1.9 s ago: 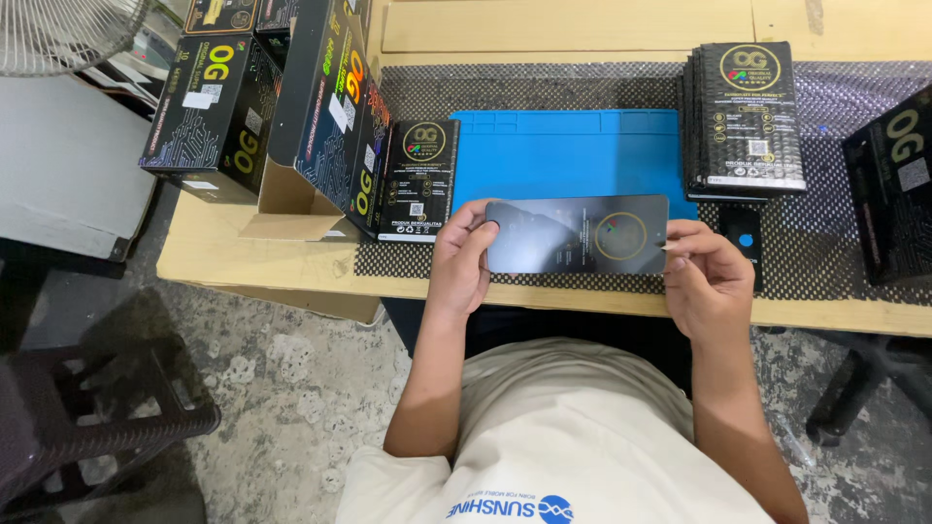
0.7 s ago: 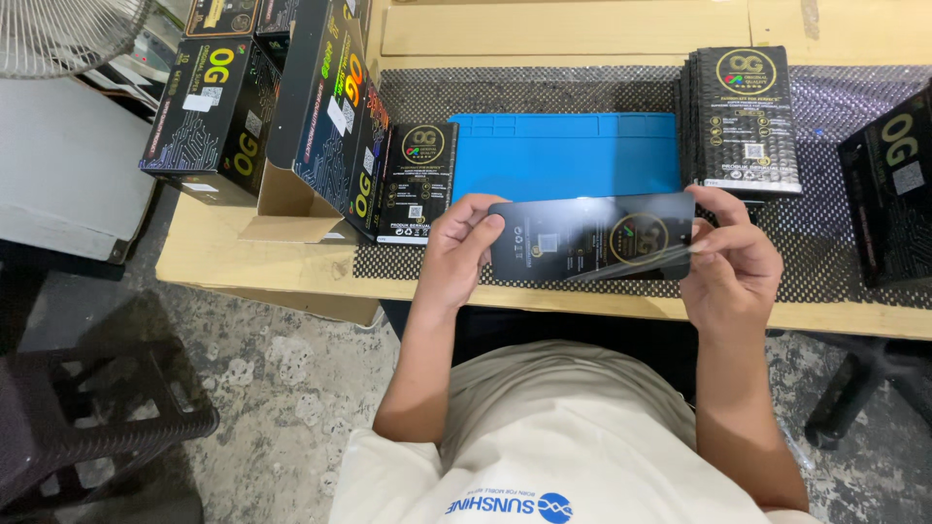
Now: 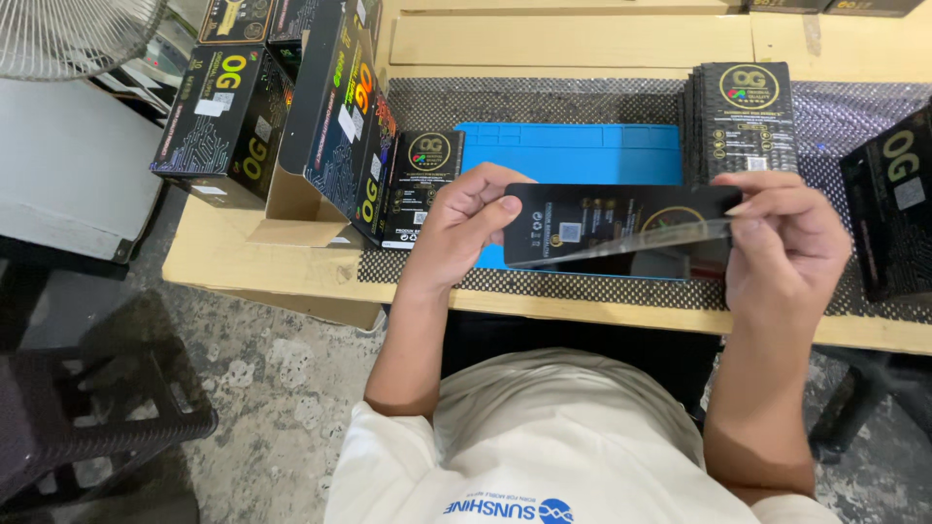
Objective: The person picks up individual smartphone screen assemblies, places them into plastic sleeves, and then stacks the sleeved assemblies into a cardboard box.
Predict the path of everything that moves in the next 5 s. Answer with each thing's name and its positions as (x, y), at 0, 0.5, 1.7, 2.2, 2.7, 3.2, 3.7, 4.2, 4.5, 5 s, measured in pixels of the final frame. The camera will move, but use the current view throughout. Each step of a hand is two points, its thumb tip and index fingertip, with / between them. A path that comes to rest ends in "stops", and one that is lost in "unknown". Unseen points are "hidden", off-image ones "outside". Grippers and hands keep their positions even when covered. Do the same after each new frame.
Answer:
smartphone screen assembly: (619, 230) (641, 212) (631, 222) (632, 233) (626, 243) (629, 236) (621, 159) (610, 156) (620, 161) (579, 151)
left hand: (518, 199)/(530, 193) (531, 195)/(543, 184) (518, 201)/(530, 191) (537, 219)/(543, 211) (528, 210)/(539, 202) (527, 210)/(537, 201) (540, 210)/(537, 188) (556, 240)/(541, 220) (565, 251)/(546, 226) (553, 241)/(526, 221)
right hand: (743, 216)/(749, 214) (792, 168)/(798, 171) (772, 158)/(776, 164) (774, 174)/(771, 194) (746, 278)/(730, 285) (752, 266)/(737, 270) (745, 264)/(734, 289) (598, 271)/(567, 236) (710, 173)/(680, 118) (637, 213)/(646, 173)

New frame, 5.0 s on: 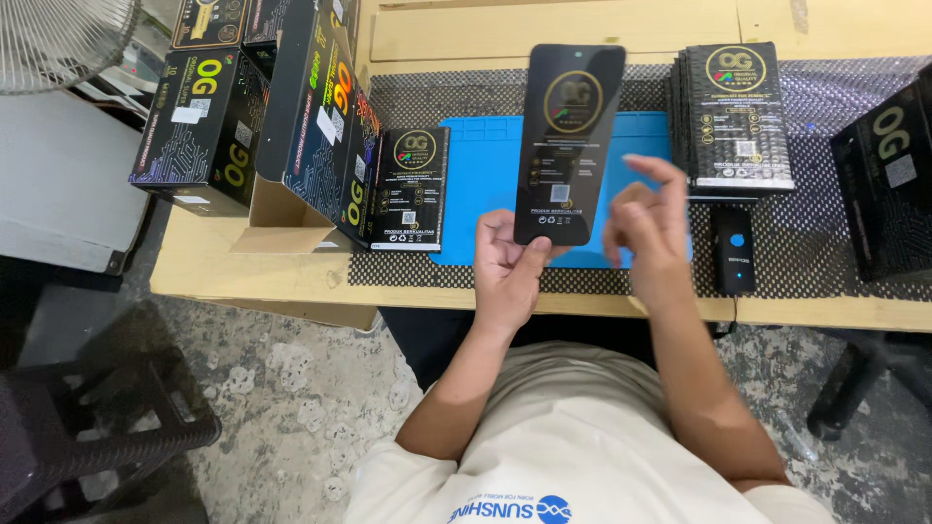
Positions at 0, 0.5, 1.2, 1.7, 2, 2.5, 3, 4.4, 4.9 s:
smartphone screen assembly: (566, 146) (585, 167) (616, 185) (605, 172) (608, 163) (563, 169) (542, 127) (592, 117) (589, 120)
left hand: (544, 238)/(517, 219) (570, 252)/(538, 207) (583, 265)/(566, 213) (575, 253)/(555, 199) (588, 255)/(547, 186) (547, 224)/(548, 183) (537, 211)/(546, 141) (584, 209)/(596, 127) (581, 207)/(592, 138)
right hand: (627, 206)/(635, 165) (587, 234)/(579, 206) (631, 217)/(616, 204) (600, 240)/(599, 215) (597, 241)/(594, 217) (556, 271)/(579, 218) (585, 270)/(575, 263) (611, 246)/(605, 259) (584, 263)/(587, 257)

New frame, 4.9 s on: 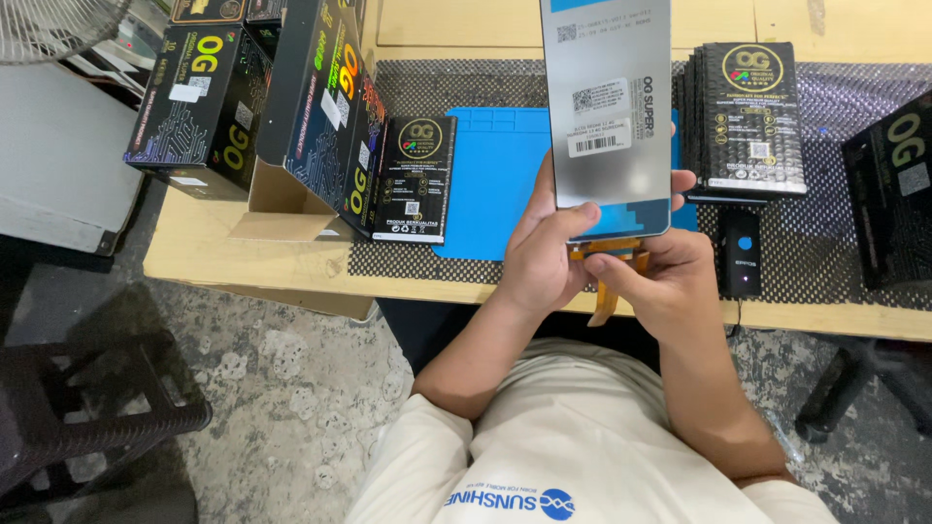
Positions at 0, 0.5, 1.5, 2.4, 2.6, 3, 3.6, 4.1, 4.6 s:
smartphone screen assembly: (610, 111) (612, 114) (597, 74) (571, 86) (575, 90) (571, 91) (563, 86) (584, 97) (579, 98)
left hand: (600, 201)/(612, 129) (597, 205)/(618, 129) (586, 155)/(603, 80) (566, 167)/(570, 94) (571, 170)/(572, 96) (569, 170)/(573, 98) (561, 207)/(561, 94) (578, 239)/(571, 103) (584, 242)/(557, 102)
right hand: (596, 258)/(598, 252) (602, 264)/(604, 276) (596, 278)/(609, 266) (614, 324)/(616, 308) (610, 298)/(623, 283) (605, 282)/(613, 278) (586, 354)/(581, 343) (612, 366)/(619, 245) (620, 359)/(617, 252)

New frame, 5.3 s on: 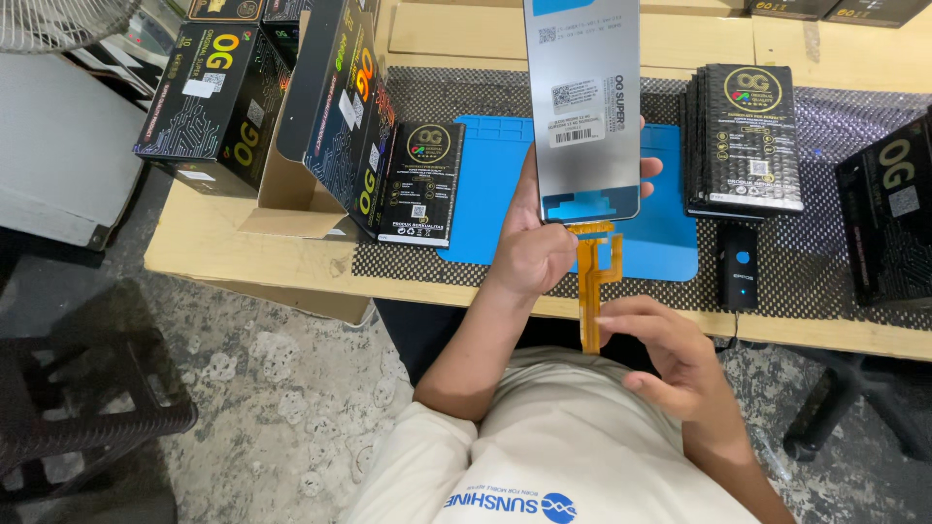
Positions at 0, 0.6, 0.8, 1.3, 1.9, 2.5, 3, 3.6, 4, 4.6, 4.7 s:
smartphone screen assembly: (585, 108) (608, 120) (639, 152) (619, 145) (635, 164) (669, 215) (681, 227) (690, 229) (661, 187) (644, 181) (652, 183)
left hand: (581, 239)/(583, 124) (593, 232)/(599, 147) (617, 263)/(625, 178) (619, 232)/(609, 154) (630, 240)/(620, 155) (614, 276)/(640, 176) (614, 291)/(660, 190) (614, 290)/(658, 192) (624, 270)/(628, 158) (672, 314)/(640, 165) (669, 298)/(653, 188)
right hand: (627, 374)/(600, 326) (716, 416)/(658, 338) (755, 336)/(679, 252) (604, 256)/(686, 182) (630, 258)/(669, 218) (666, 280)/(661, 248) (747, 217)/(771, 164) (752, 215)/(757, 142) (746, 187)/(747, 118) (652, 206)/(670, 154) (654, 199)/(666, 149)

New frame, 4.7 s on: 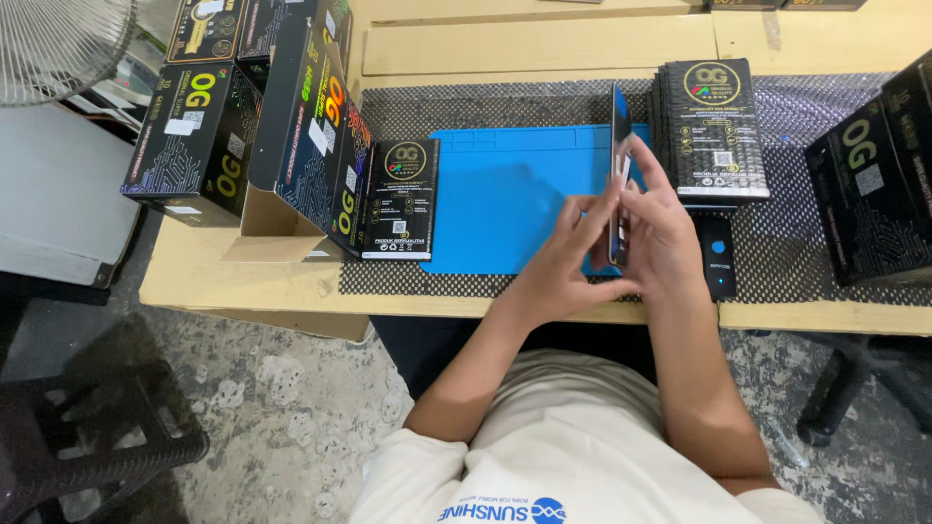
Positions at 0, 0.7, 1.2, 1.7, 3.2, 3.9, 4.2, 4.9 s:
smartphone screen assembly: (619, 178) (620, 192) (632, 203) (603, 258) (591, 188) (575, 186) (576, 190) (585, 187)
black handheld scanner: (717, 256) (717, 256) (717, 256) (717, 256) (717, 256) (734, 253) (744, 253) (805, 255)
left hand: (643, 289)/(614, 183) (643, 292)/(650, 278) (642, 307)/(652, 293) (622, 298)/(624, 293) (560, 240)/(576, 206) (572, 236)/(588, 204) (584, 240)/(598, 206) (571, 251)/(580, 217)
right hand: (626, 193)/(635, 144) (627, 208)/(614, 139) (632, 224)/(629, 137) (609, 281)/(599, 178) (590, 238)/(659, 144) (691, 278)/(740, 235) (718, 267)/(732, 237) (783, 261)/(850, 236)

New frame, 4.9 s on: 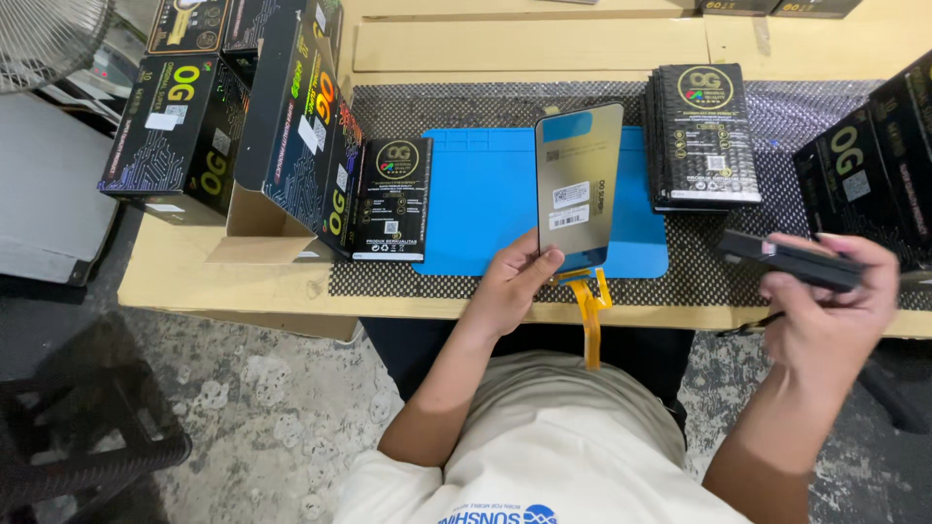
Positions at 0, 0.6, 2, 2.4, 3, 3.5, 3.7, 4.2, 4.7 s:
smartphone screen assembly: (577, 189) (576, 193) (562, 186) (563, 186) (578, 191) (614, 223) (626, 213) (630, 218) (667, 215)
black OG plastic sleeve: (392, 199) (392, 199) (392, 199) (392, 199) (392, 199) (392, 199) (392, 199) (414, 187) (474, 198)
black handheld scanner: (791, 261) (675, 330) (712, 257) stops
left hand: (562, 254)/(571, 219) (560, 255)/(574, 228) (558, 254)/(565, 218) (564, 250)/(569, 225) (575, 258)/(583, 235) (600, 280)/(593, 227) (584, 298)/(577, 237) (424, 224)/(431, 188) (504, 227)/(445, 159)
right hand: (769, 266)/(834, 241) (688, 346)/(688, 334) (697, 290)/(707, 243) (622, 348)/(614, 335) (592, 336)/(577, 310) (601, 285)/(641, 209) (608, 257)/(618, 216) (626, 256)/(640, 202) (649, 260)/(669, 203)

